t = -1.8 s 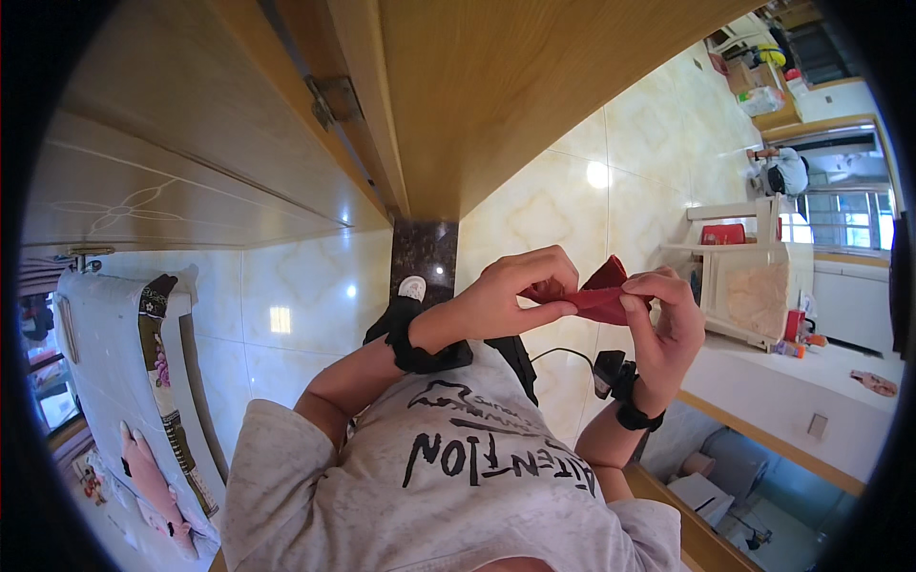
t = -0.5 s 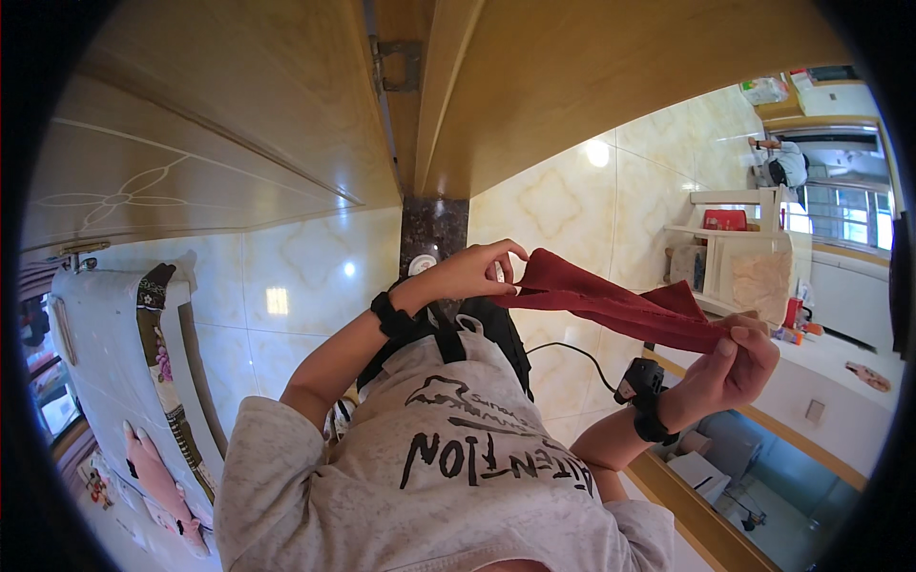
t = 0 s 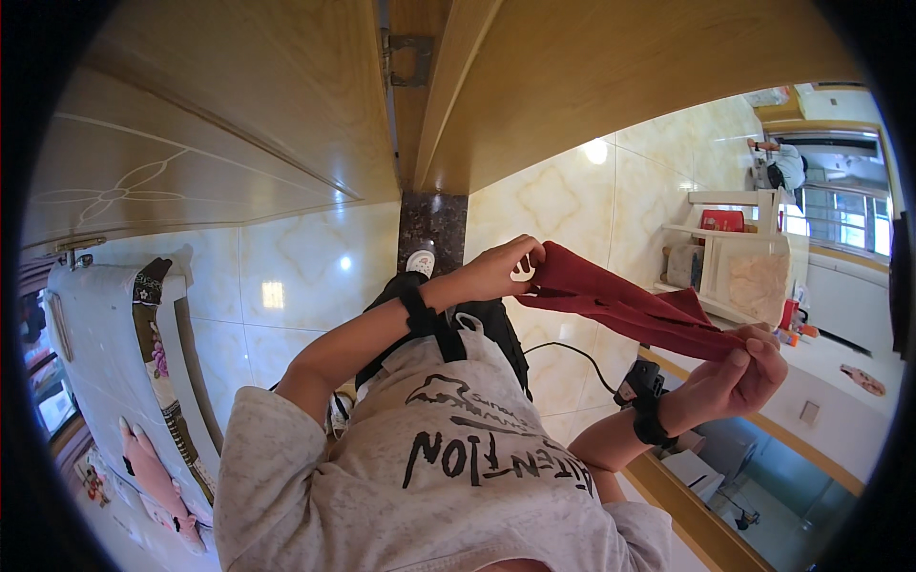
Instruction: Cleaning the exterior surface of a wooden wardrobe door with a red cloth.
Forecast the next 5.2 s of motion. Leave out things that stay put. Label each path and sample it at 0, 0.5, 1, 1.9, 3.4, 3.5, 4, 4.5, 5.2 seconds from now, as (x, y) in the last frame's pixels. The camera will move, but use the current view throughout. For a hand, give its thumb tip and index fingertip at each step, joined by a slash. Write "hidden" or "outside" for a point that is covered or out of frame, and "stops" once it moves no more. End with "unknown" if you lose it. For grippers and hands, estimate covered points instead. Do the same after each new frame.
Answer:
red cloth: (624, 307) (632, 306) (644, 310) (627, 298) (515, 246) (513, 241) (508, 229) (519, 251) (525, 226)
left hand: (528, 284)/(541, 261) (525, 270)/(530, 263) (539, 276)/(546, 270) (518, 257)/(515, 248) (513, 217)/(520, 225) (517, 214)/(520, 225) (507, 249)/(506, 234) (476, 250)/(497, 236) (506, 248)/(529, 211)
right hand: (741, 344)/(753, 343) (764, 337)/(774, 331) (768, 338)/(778, 331) (766, 342)/(771, 334) (522, 272)/(526, 246) (517, 283)/(519, 253) (545, 253)/(562, 211) (577, 256)/(580, 242) (581, 244)/(559, 236)

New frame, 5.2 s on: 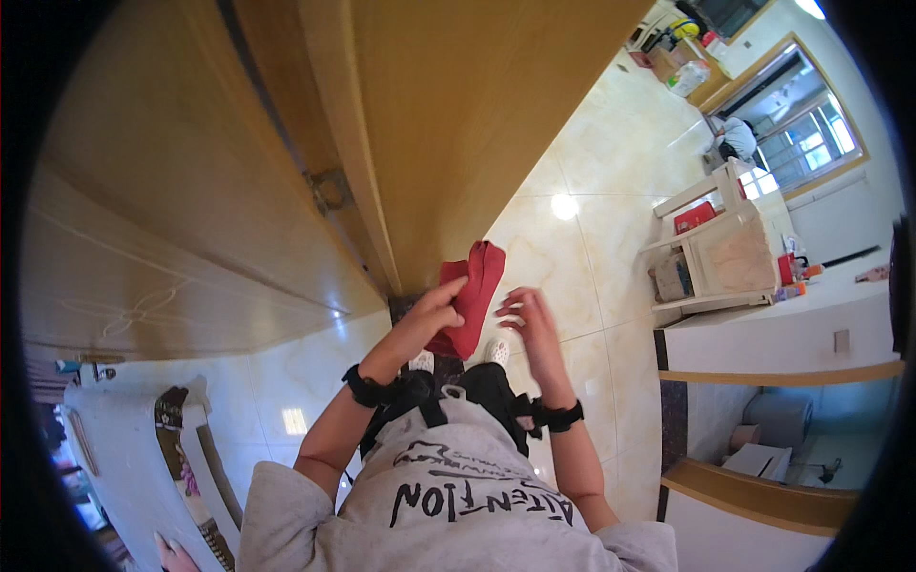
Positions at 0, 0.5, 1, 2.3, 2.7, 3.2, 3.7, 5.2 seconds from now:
red cloth: (471, 293) (502, 314) (532, 330) (554, 252) (477, 278) (487, 300) (450, 291) outside
left hand: (457, 316)/(474, 279) (518, 382)/(527, 363) (523, 397)/(535, 382) (455, 199)/(488, 196) (486, 301)/(474, 255) (464, 322)/(452, 292) (433, 307)/(431, 278) outside
right hand: (528, 293)/(510, 293) (542, 324)/(517, 307) (557, 337)/(540, 314) (578, 263)/(569, 233) (510, 220)/(475, 225) (484, 249)/(461, 272) (490, 189)/(471, 185) (557, 82)/(568, 26)

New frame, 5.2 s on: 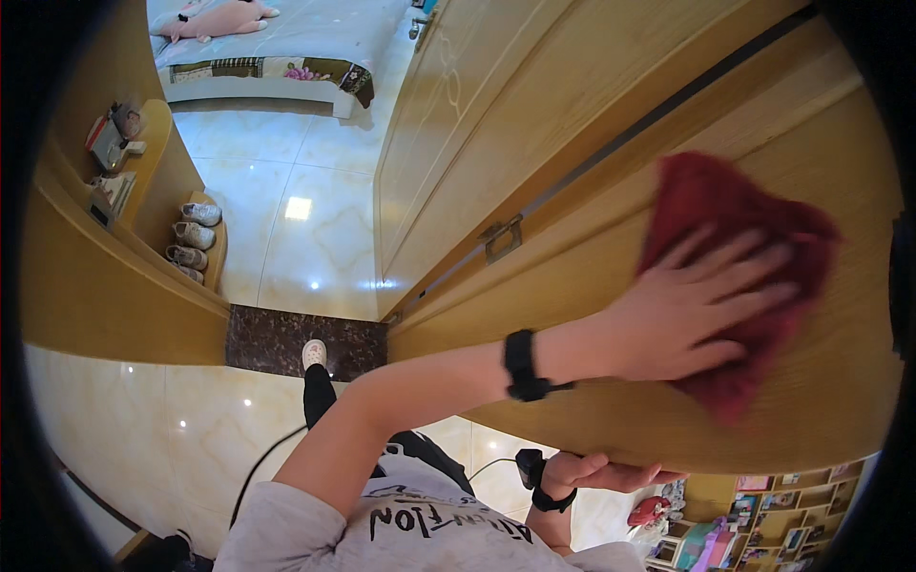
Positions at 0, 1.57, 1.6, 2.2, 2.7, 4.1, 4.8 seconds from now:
red cloth: (733, 272) (831, 165) (837, 160) (547, 264) (841, 85) (771, 135) (792, 143)
left hand: (729, 354)/(778, 286) (850, 221)/(873, 170) unknown
right hand: (603, 459)/(669, 460) (580, 426)/(611, 439) (576, 422)/(606, 436) (566, 414)/(595, 416) (560, 409)/(589, 409) (559, 407)/(581, 405) (547, 395)/(569, 391)

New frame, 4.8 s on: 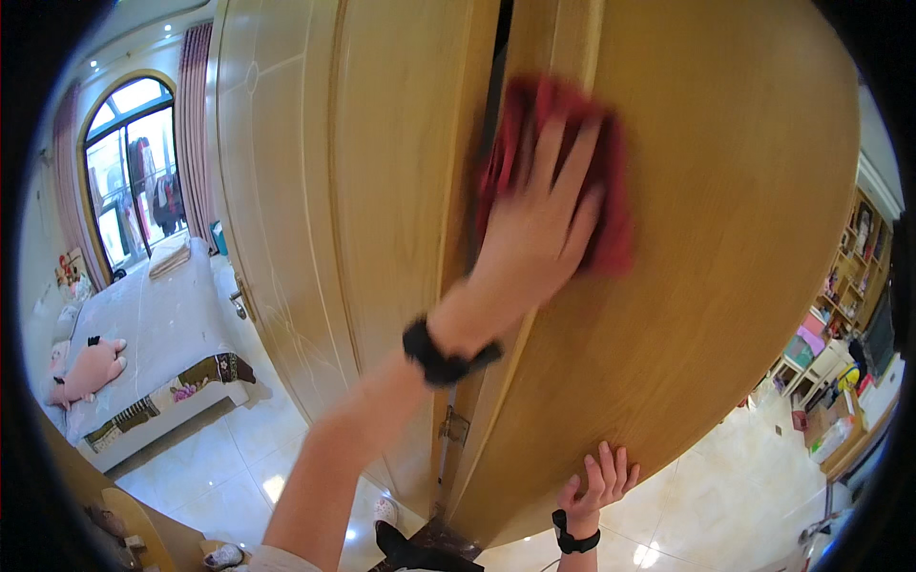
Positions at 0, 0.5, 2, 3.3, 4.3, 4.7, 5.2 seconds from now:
red cloth: (554, 172) (532, 230) (475, 428) (442, 435) (408, 290) (421, 159) (419, 297)
left hand: (590, 195)/(591, 127) (555, 250)/(567, 193) (487, 444)/(490, 422) (419, 420)/(447, 405) (450, 291)/(402, 251) (481, 164)/(446, 101) (453, 308)/(431, 269)
right hand: (577, 473)/(587, 457) (576, 474)/(583, 459) (581, 466)/(573, 452) (584, 457)/(575, 442) (581, 456)/(574, 444) stops

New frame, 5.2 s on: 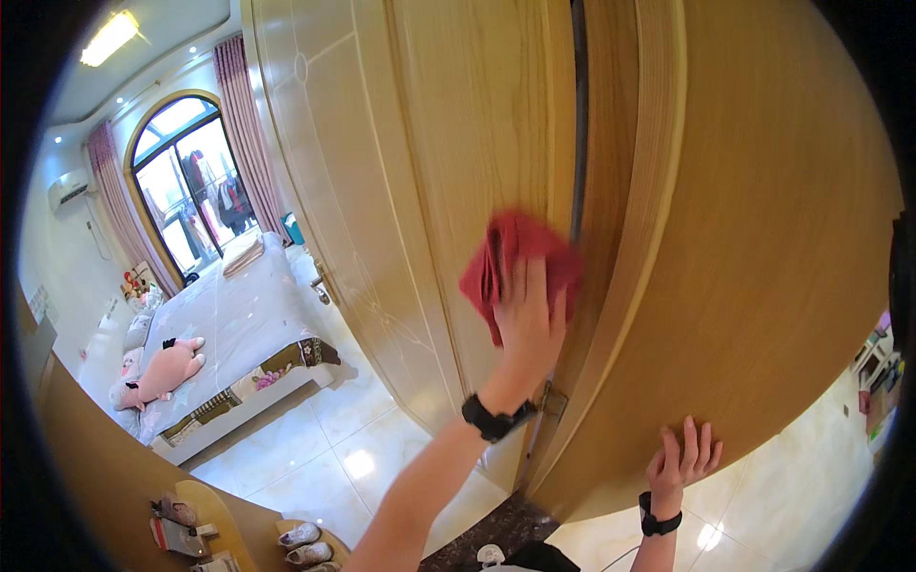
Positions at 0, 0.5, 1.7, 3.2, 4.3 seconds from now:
red cloth: (520, 272) (496, 69) outside (445, 158) (511, 246)
left hand: (555, 282)/(531, 243) (562, 57)/outside outside (473, 154)/(444, 114) (548, 271)/(536, 221)
right hand: (673, 444)/(668, 427) (670, 442)/(661, 425) (679, 438)/(685, 419) (686, 428)/(711, 409) (689, 426)/(702, 402)

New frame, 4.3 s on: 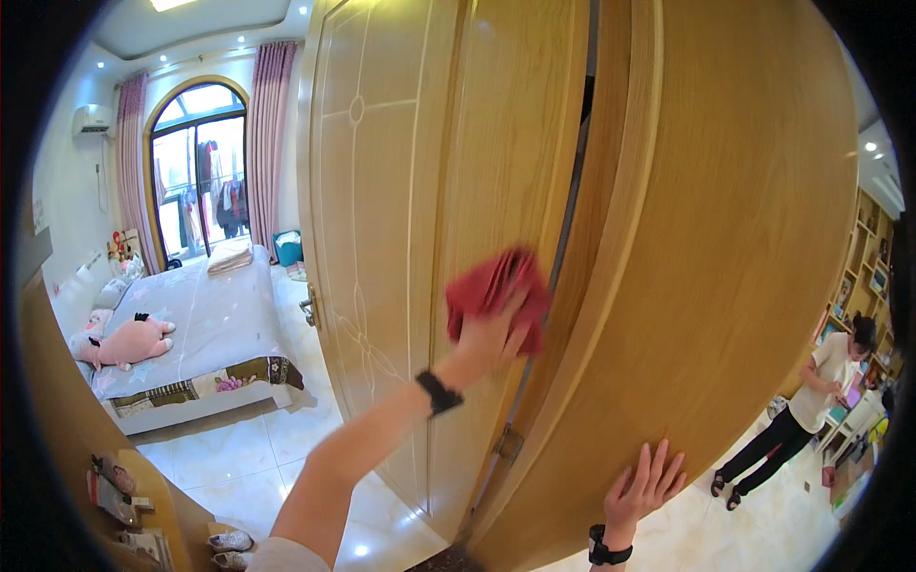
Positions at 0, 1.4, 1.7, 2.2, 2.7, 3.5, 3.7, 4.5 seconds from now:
red cloth: (497, 297) (443, 364) (445, 374) (438, 329) (446, 68) (434, 434) (431, 404) (449, 38)
left hand: (524, 323)/(521, 280) (453, 363)/(441, 342) (453, 370)/(441, 350) (456, 335)/(443, 310) (478, 35)/(460, 11) (427, 416)/(425, 411) (430, 392)/(429, 383) (483, 17)/outside
right hand: (635, 467)/(647, 445) (501, 340)/(519, 308) (507, 342)/(524, 312) (496, 347)/(512, 318) (484, 358)/(481, 343) (484, 354)/(491, 327) (486, 354)/(492, 328) (460, 377)/(475, 337)

